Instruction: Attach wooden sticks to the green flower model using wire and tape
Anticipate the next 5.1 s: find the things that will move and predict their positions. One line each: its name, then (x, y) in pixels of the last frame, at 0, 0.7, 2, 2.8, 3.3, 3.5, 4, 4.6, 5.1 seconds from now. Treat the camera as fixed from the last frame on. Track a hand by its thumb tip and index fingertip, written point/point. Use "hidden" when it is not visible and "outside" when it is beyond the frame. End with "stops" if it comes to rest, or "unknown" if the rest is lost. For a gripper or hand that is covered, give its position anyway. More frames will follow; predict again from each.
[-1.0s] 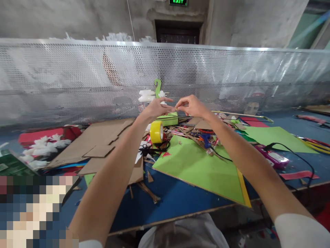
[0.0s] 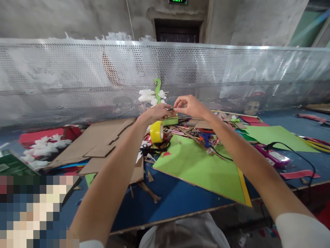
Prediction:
long wooden stick with black wire: (223, 112) (223, 111) (222, 111) (226, 112) (224, 114) (224, 113) (226, 109) (229, 110) (230, 111)
left hand: (176, 117)/(175, 114) (177, 117)/(174, 113) (172, 102)/(171, 104) (177, 104)/(176, 97) (173, 100)/(173, 94) (167, 94)/(170, 93) (177, 107)/(175, 111) (179, 110)/(178, 111) (178, 111)/(179, 113)

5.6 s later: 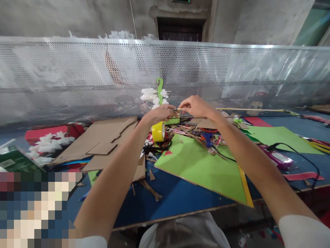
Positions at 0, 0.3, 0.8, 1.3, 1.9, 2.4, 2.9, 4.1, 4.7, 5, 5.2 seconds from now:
long wooden stick with black wire: (233, 109) (232, 108) (230, 105) (235, 105) (238, 103) (237, 105) (234, 98) (223, 106) (224, 111) (229, 114) (222, 115)
left hand: (180, 117)/(180, 115) (180, 107)/(179, 110) unknown
right hand: (182, 110)/(179, 111) (181, 110)/(178, 111) (180, 110)/(176, 112) (182, 112)/(181, 111) (183, 109)/(179, 110) (183, 108)/(179, 108) (181, 108)/(177, 110) (181, 113)/(179, 113) (180, 118)/(179, 118) (181, 120)/(179, 122) (181, 120)/(177, 120)

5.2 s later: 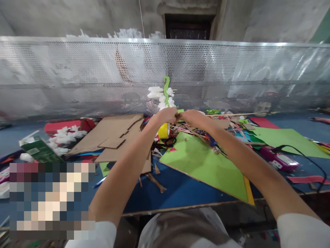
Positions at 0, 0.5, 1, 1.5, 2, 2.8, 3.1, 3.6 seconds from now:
long wooden stick with black wire: (227, 115) (226, 114) (223, 111) (217, 115) (217, 116) (222, 113) (220, 110) (217, 116)
left hand: (174, 123)/(174, 123) (180, 119)/(179, 120) (183, 110)/(181, 106) (183, 106)/(178, 109) (182, 106)/(178, 109) (185, 100)/(180, 97) (187, 105)/(185, 102) (180, 109)/(181, 111)
right hand: (186, 118)/(182, 119) (185, 116)/(182, 118) (185, 107)/(183, 110) (183, 107)/(181, 107) (186, 104)/(182, 106) (190, 99)/(184, 98) (192, 100)/(185, 100) (187, 107)/(181, 105)

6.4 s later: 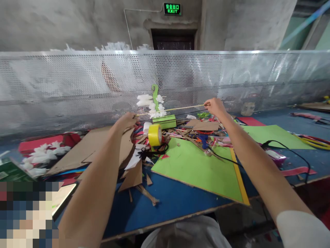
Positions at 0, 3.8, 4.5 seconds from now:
left hand: (141, 120)/(140, 120) outside outside
right hand: (205, 107)/(203, 105) (183, 130)/(183, 134) (184, 132)/(184, 134)

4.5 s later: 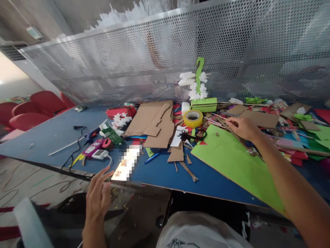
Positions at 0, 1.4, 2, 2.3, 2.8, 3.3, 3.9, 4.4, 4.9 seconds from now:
left hand: (108, 182)/(113, 173) (118, 186)/(124, 176) (119, 183)/(124, 171) (122, 181)/(126, 169) (118, 178)/(121, 169) (108, 175)/(116, 167) (117, 178)/(124, 170) (111, 175)/(117, 166) (114, 174)/(119, 166)

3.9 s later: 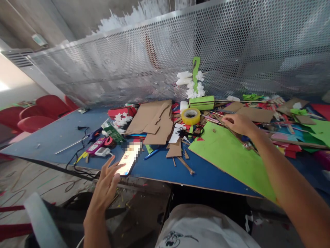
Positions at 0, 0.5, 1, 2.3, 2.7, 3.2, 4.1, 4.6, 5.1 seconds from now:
left hand: (118, 174)/(124, 166) (112, 170)/(118, 163) (115, 170)/(120, 162) (114, 168)/(119, 160) (119, 173)/(127, 165) (109, 173)/(117, 168) (113, 176)/(123, 170) (119, 178)/(128, 172) (115, 171)/(122, 162)

